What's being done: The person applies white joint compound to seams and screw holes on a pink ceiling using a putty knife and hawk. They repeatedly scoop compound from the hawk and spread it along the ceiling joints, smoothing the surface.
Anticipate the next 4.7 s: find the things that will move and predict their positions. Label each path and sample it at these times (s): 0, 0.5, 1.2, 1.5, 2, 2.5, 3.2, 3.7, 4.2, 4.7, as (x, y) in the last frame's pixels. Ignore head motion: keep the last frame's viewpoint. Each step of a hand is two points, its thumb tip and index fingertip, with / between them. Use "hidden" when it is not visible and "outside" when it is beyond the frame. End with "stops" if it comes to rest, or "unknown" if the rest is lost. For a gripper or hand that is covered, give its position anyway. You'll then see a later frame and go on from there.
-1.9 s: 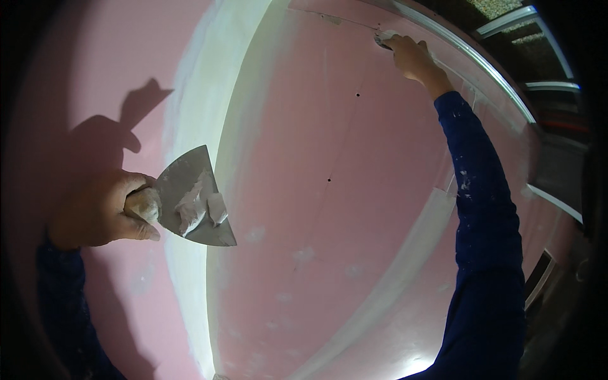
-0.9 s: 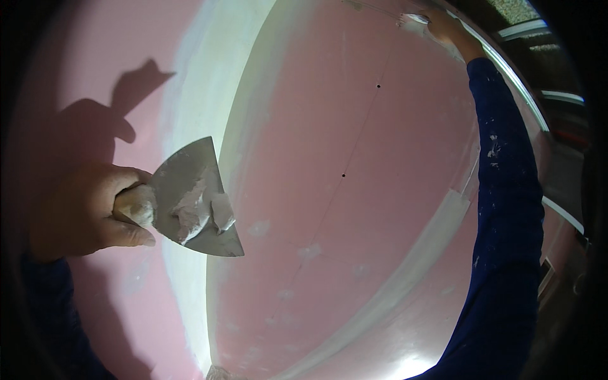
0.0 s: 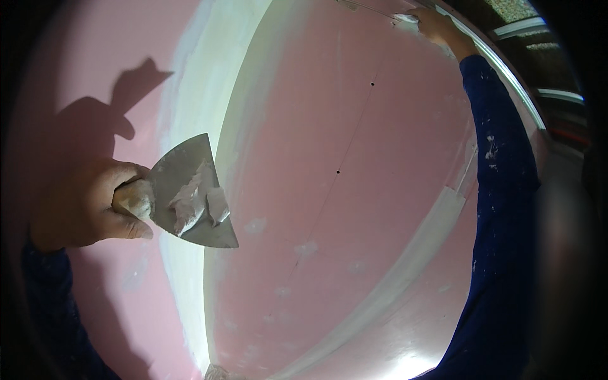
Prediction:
wide putty knife with wooden handle: (175, 195) (174, 195) (173, 196) (172, 196) (172, 196) (174, 198) (179, 193) (184, 182) (179, 178) (177, 186)
dark rectangular scraper blade: (409, 20) (406, 24) (422, 25) (417, 47) (398, 20) (397, 33) (365, 21) (266, 187) (282, 214) (384, 8)
left hand: (142, 243)/(141, 190) (132, 237)/(133, 182) (138, 239)/(141, 191) (138, 246)/(141, 192) (139, 239)/(141, 191) (139, 237)/(141, 188) (146, 237)/(145, 188) (157, 215)/(148, 186) (147, 211)/(146, 179) (141, 212)/(152, 178)
right hand: (424, 24)/(406, 11) (424, 35)/(406, 20) (431, 34)/(419, 21) (428, 52)/(421, 36) (396, 31)/(396, 26) (390, 36)/(385, 20) (354, 25)/(356, 15) (281, 215)/(232, 200) (303, 229)/(262, 231) (392, 16)/(381, 7)

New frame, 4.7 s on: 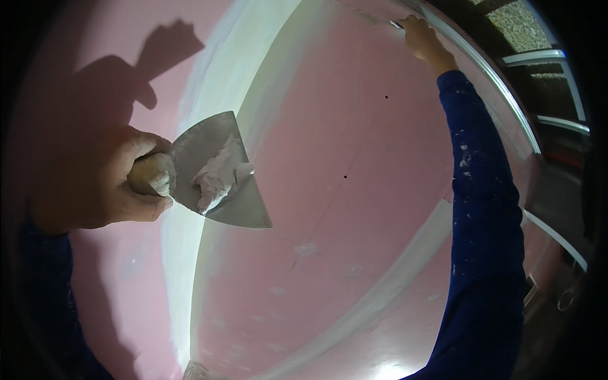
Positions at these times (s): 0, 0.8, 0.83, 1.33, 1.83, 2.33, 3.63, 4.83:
dark rectangular scraper blade: (402, 25) (398, 28) (397, 30) (396, 20) (385, 25) (381, 14) (333, 16) (314, 203)
left hand: (155, 197)/(168, 162) (155, 209)/(155, 185) (156, 209)/(156, 184) (150, 212)/(153, 173) (153, 213)/(152, 182) (148, 217)/(150, 180) (156, 214)/(154, 178) (162, 193)/(156, 169)
right hand: (408, 34)/(399, 23) (391, 31)/(385, 20) (389, 33)/(383, 21) (393, 22)/(394, 18) (376, 23)/(369, 10) (375, 14)/(378, 8) (332, 24)/(332, 17) (346, 205)/(303, 185)

